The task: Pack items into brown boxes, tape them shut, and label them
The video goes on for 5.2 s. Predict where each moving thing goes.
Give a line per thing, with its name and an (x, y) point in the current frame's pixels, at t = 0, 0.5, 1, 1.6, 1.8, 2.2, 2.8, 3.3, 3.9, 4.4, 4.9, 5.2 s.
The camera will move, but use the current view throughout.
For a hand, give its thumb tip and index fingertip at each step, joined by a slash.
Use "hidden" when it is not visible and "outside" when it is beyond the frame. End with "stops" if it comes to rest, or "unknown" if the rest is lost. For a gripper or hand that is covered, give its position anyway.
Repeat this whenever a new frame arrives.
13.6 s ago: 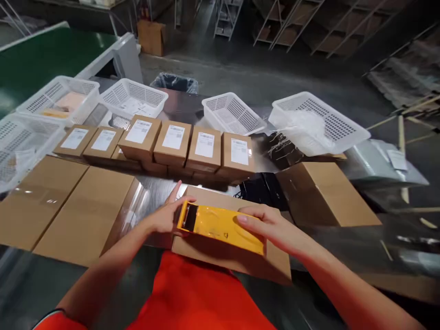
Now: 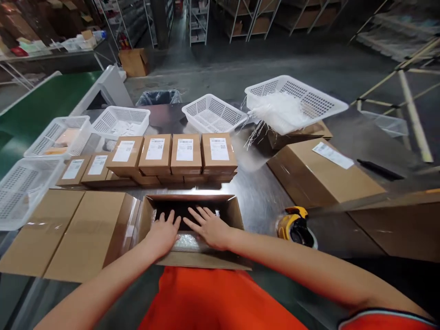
yellow tape dispenser: (296, 229) (296, 229) (296, 229) (296, 229) (296, 229) (296, 229) (296, 229) (296, 229) (301, 229) (223, 225) (222, 233) (218, 231)
brown cardboard box: (192, 233) (192, 233) (196, 226) (188, 225) (191, 226) (190, 231) (189, 225) (189, 226) (185, 229) (193, 235) (198, 229) (198, 229)
flat black panel: (186, 216) (187, 215) (196, 211) (194, 201) (194, 201) (194, 201) hidden hidden hidden hidden hidden hidden
bubble-wrapped item: (188, 242) (188, 238) (192, 224) (192, 224) (192, 224) (192, 224) hidden hidden hidden hidden hidden hidden
left hand: (175, 231)/(180, 214) (183, 237)/(188, 215) (181, 250)/(193, 220) (150, 206)/(148, 188) unknown
right hand: (199, 232)/(184, 217) (198, 241)/(185, 229) (228, 206)/(233, 186) (210, 212)/(226, 190) (209, 213)/(230, 190) (217, 216)/(224, 208) (219, 216)/(219, 209) (216, 221)/(224, 204) (282, 220)/(284, 222) (257, 223)/(250, 236) (240, 225)/(244, 238) (233, 220)/(243, 234)

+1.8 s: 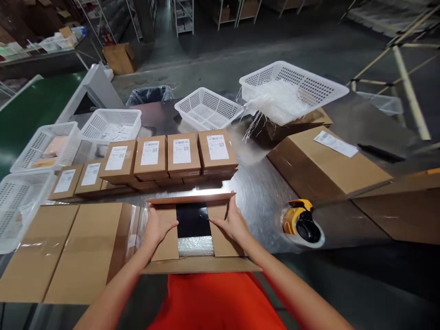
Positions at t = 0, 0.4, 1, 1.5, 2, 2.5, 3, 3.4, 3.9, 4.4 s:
yellow tape dispenser: (302, 224) (302, 224) (302, 224) (302, 224) (308, 224) (228, 233) (227, 240) (224, 238) (196, 236) (206, 234)
brown cardboard box: (194, 234) (193, 241) (192, 234) (193, 234) (188, 236) (198, 241) (202, 237) stops
right hand: (212, 217)/(232, 191) (220, 220)/(227, 211) (224, 221)/(223, 212) (220, 226)/(227, 205) (288, 218)/(290, 219) (266, 233)/(259, 244) (246, 233)/(252, 245) (240, 229)/(251, 241) (194, 227)/(214, 236) (199, 227)/(220, 235)

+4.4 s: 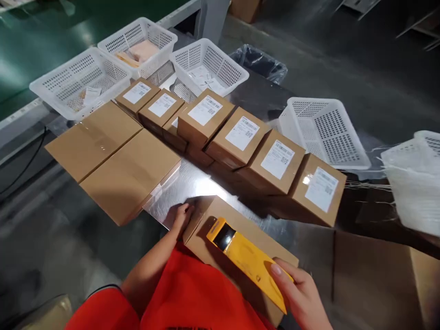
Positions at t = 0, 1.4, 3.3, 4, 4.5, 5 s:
yellow tape dispenser: (249, 261) outside outside outside outside outside
brown cardboard box: (237, 257) (270, 275) (236, 255) (248, 269) stops
left hand: (195, 207)/(192, 214) (218, 244)/(219, 204) (230, 225)/(218, 200) (282, 309)/(256, 288) (269, 203)/(262, 200) (241, 218)/(239, 209)
right hand: (268, 262)/(282, 288) outside outside outside outside outside

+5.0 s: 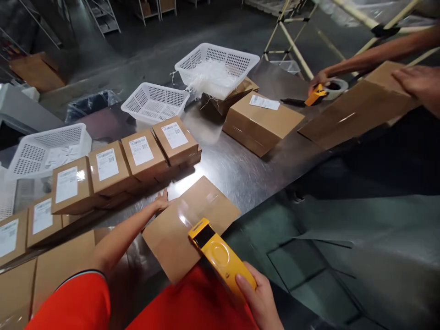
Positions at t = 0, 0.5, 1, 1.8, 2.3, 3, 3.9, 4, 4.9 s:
yellow tape dispenser: (221, 258) (235, 285) (230, 278) (226, 251) (254, 260) (274, 276) (230, 239) (232, 241) (242, 273)
brown cardboard box: (187, 226) (207, 237) (196, 226) (187, 210) (203, 217) (200, 215) (187, 203) (191, 205) (209, 211)
left hand: (178, 198)/(174, 194) (195, 264)/(170, 217) (196, 257)/(176, 214) (167, 207)/(173, 194) (189, 230)/(172, 199) (203, 248)/(185, 220) (167, 199)/(168, 187) (171, 204)/(163, 182) (187, 236)/(179, 191)
right hand: (234, 273)/(235, 285) (247, 298)/(251, 307) (248, 298)/(248, 303) (241, 264)/(237, 267) (267, 266)/(274, 277) (290, 282)/(291, 291) (243, 246)/(244, 257) (246, 249)/(249, 260) (253, 284)/(254, 293)

